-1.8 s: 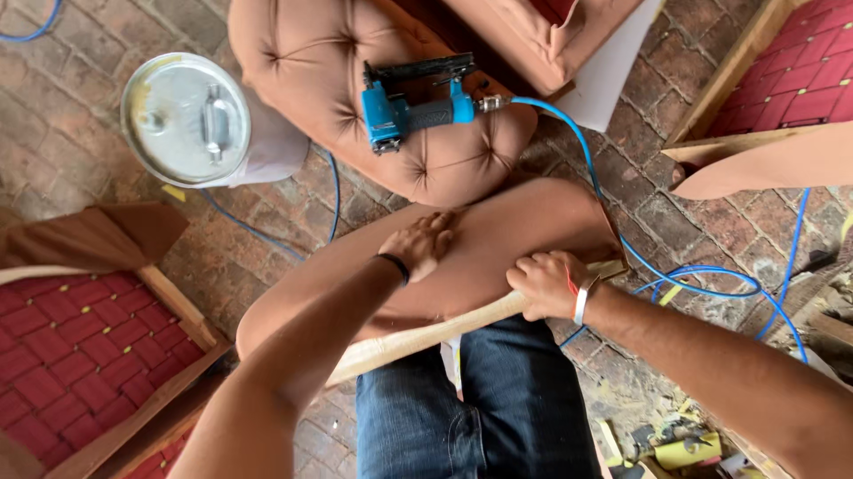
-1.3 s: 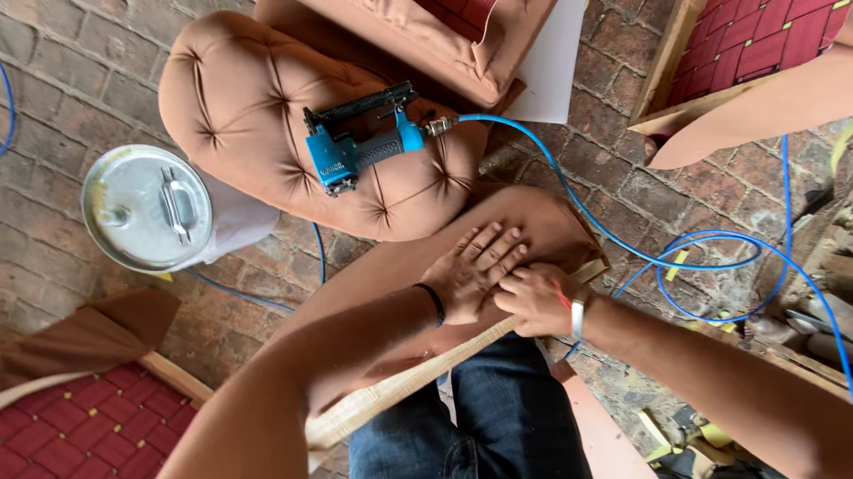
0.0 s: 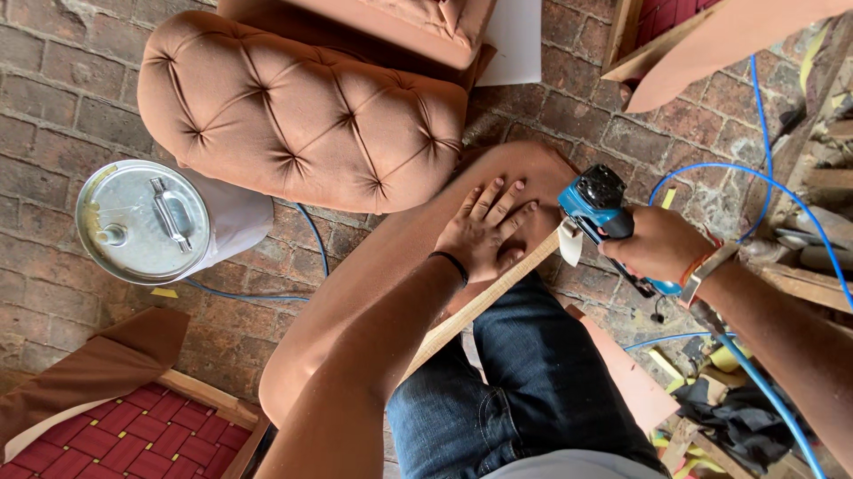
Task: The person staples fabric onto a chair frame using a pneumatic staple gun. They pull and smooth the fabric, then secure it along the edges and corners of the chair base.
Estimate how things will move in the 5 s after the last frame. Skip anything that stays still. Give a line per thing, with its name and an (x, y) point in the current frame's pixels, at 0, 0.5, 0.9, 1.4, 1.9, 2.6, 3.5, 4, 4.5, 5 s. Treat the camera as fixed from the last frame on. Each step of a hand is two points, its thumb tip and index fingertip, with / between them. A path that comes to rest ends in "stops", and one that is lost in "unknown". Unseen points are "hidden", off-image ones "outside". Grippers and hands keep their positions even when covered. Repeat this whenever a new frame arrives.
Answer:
blue pneumatic staple gun: (606, 220) (566, 242) (564, 251) (510, 286) (492, 318) (606, 229) (498, 217) (467, 258) stops
wooden chair base covered in brown fabric: (420, 273) (428, 271) (429, 274) (431, 273) (429, 273) (419, 283) (426, 276) (419, 275) (429, 263) (434, 258)
left hand: (524, 255)/(533, 202) (527, 256)/(538, 199) (521, 247)/(527, 196) (511, 220)/(517, 177) (493, 199)/(503, 167) (402, 270)/(403, 253) (370, 346)/(360, 332) (359, 334)/(358, 323) (367, 314)/(356, 307) (397, 357)/(369, 328)
right hand: (601, 250)/(611, 250) (564, 274)/(575, 265) (560, 288)/(579, 287) (532, 314)/(532, 289) (524, 322)/(520, 303) (602, 250)/(613, 235) (521, 233)/(512, 194) (479, 262)/(466, 242) (372, 308)/(372, 297) (415, 331)/(395, 307)

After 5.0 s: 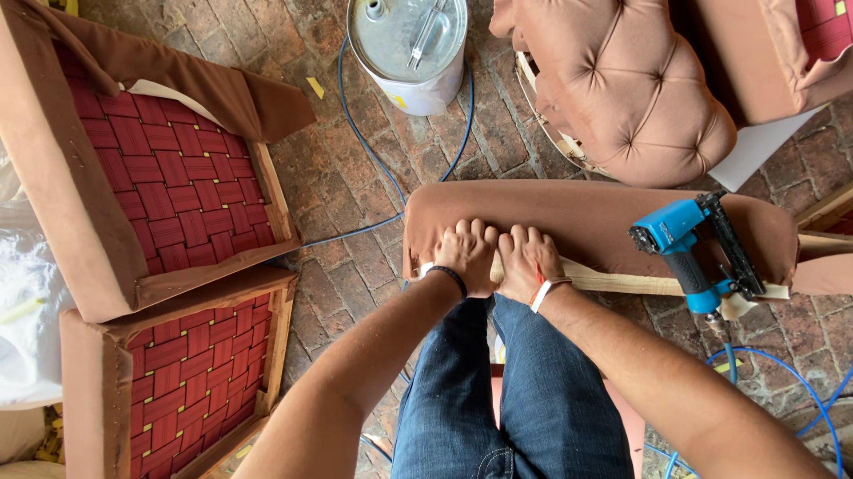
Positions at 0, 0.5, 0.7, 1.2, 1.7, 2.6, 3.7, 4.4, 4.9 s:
blue pneumatic staple gun: (690, 246) (690, 246) (690, 246) (690, 246) (690, 246) (513, 299) (454, 283) (686, 247) (686, 251)
left hand: (484, 283)/(482, 244) (490, 291)/(485, 253) (486, 271)/(483, 247) (485, 235)/(497, 203) (483, 270)/(483, 227) (489, 270)/(494, 221) (398, 320)/(357, 283) (527, 281)/(524, 242) (522, 259)/(522, 253)
right hand: (505, 278)/(510, 248) (503, 282)/(508, 259) (500, 282)/(504, 259) (499, 288)/(503, 278) (513, 294)/(524, 286) (534, 322)/(529, 289) (475, 306)/(477, 286) (673, 280)/(698, 240) (591, 284)/(585, 268)

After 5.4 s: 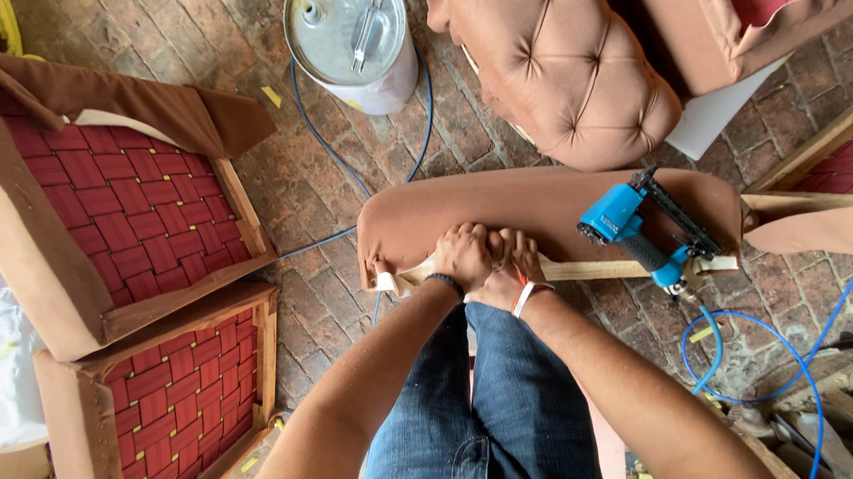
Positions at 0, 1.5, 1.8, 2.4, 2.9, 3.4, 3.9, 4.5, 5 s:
blue pneumatic staple gun: (640, 229) (609, 227) (553, 261) (540, 268) (505, 265) (475, 263) (450, 272) (458, 269) (480, 263)
left hand: (487, 247)/(481, 239) (509, 267)/(515, 214) (511, 270)/(518, 214) (514, 273)/(505, 214) (473, 319)/(454, 264) (409, 306)/(409, 298) (437, 267)/(400, 249) (394, 313)/(391, 297) (412, 285)/(419, 275)
right hand: (471, 294)/(490, 241) (611, 269)/(639, 232) (551, 296)/(559, 303) (540, 302)/(550, 308) (518, 300)/(526, 294) (495, 296)/(506, 286) (484, 299)/(483, 273) (488, 289)/(491, 269) (497, 278)/(483, 264)

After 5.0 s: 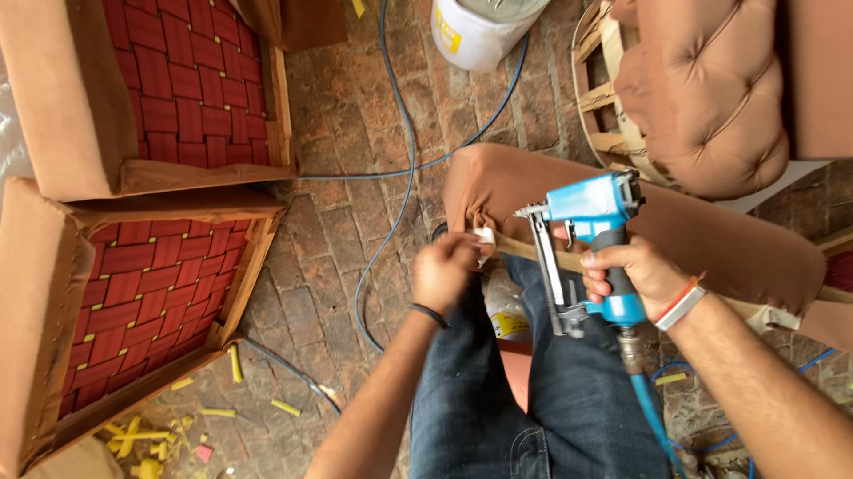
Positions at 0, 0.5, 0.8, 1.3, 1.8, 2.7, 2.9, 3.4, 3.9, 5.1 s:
blue pneumatic staple gun: (586, 239) (583, 186) (591, 170) (569, 198) (541, 250) (557, 237) (560, 247) (603, 249) (728, 360) (772, 337)
wooden chair base covered in brown fabric: (640, 237) (640, 237) (640, 237) (640, 237) (640, 237) (640, 237) (640, 237) (640, 237) (600, 227) (615, 227)
left hand: (469, 245)/(476, 238) (538, 233)/(514, 157) (565, 245)/(540, 188) (492, 212)/(534, 243) (414, 238)/(420, 242) (414, 242)/(423, 246) (416, 241)/(424, 246) (410, 233)/(417, 237) (614, 272)/(609, 200) (613, 256)/(601, 190)
right hand: (588, 261)/(564, 245) (583, 214)/(548, 180) (611, 195)/(574, 158) (580, 227)/(540, 210) (563, 275)/(559, 254) (569, 274)/(582, 263) (568, 281)/(583, 273) (595, 284)/(602, 267) (696, 366)/(705, 355) (735, 350)/(743, 352)

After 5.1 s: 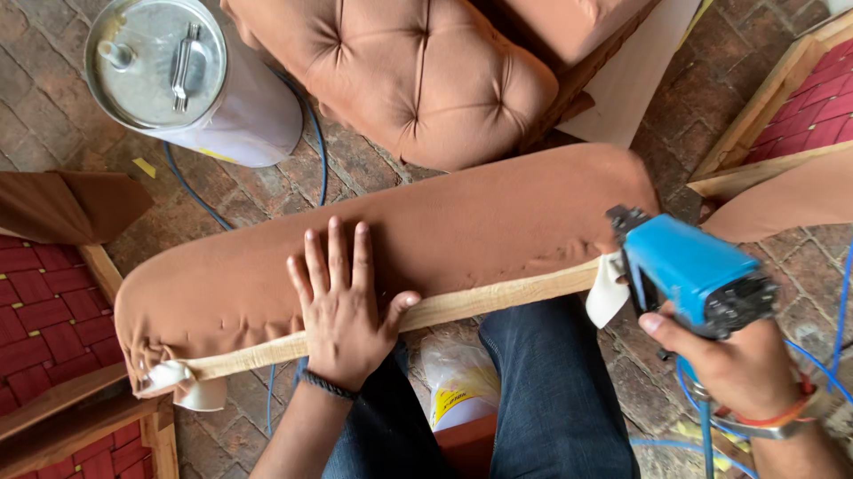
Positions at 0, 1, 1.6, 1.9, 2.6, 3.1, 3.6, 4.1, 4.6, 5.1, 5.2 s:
blue pneumatic staple gun: (686, 282) (599, 298) (572, 320) (471, 399) (256, 442) (247, 431) (270, 391) (285, 396) (544, 210) (373, 42) (366, 55)
wooden chair base covered in brown fabric: (386, 259) (374, 239) (381, 249) (417, 226) (421, 229) (409, 236) (400, 256) (400, 256) (410, 249) (376, 255) (371, 260)
left hand: (418, 291)/(356, 227) (550, 247)/(590, 158) (340, 321)/(310, 284) (165, 333)/(157, 318) (281, 274)/(287, 269) (297, 251)/(299, 244) (287, 292)/(282, 282) (254, 324)/(250, 316) (380, 219)/(352, 185) (392, 228)/(347, 183) (392, 231)/(346, 185)
right hand: (653, 322)/(667, 319) (565, 300)/(580, 298) (561, 298)/(569, 278) (495, 350)/(482, 314) (338, 373)/(283, 357) (325, 364)/(273, 342) (334, 345)/(306, 315) (354, 346)/(310, 320) (584, 215)/(533, 147) (404, 52)/(351, 26) (399, 62)/(346, 37)

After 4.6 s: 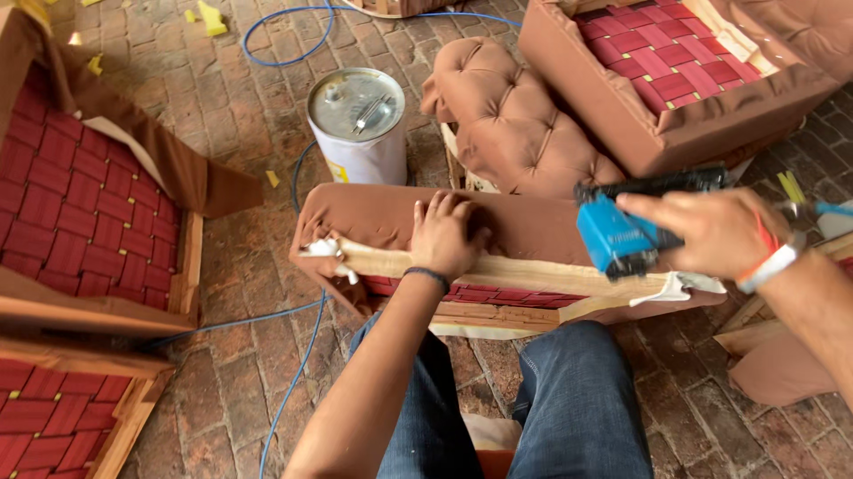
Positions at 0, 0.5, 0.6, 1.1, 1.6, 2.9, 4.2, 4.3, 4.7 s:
blue pneumatic staple gun: (637, 224) (520, 122) (511, 129) (519, 127) stops
wooden chair base covered in brown fabric: (507, 253) (481, 247) (477, 248) (497, 251) (495, 288) (515, 301) (510, 290) (508, 283) (509, 266)
left hand: (484, 231)/(471, 202) (493, 239)/(468, 200) (492, 240)/(468, 200) (481, 236)/(459, 197) (428, 218)/(412, 224) (404, 241)/(388, 230) (404, 261)/(382, 225) stops
right hand: (652, 266)/(623, 201) (524, 146)/(499, 119) (516, 152)/(491, 124) (522, 258)/(527, 209) (597, 266)/(609, 243) (528, 249)/(531, 241) (442, 241)/(461, 229) (444, 235)/(461, 226) (450, 209)/(464, 212)

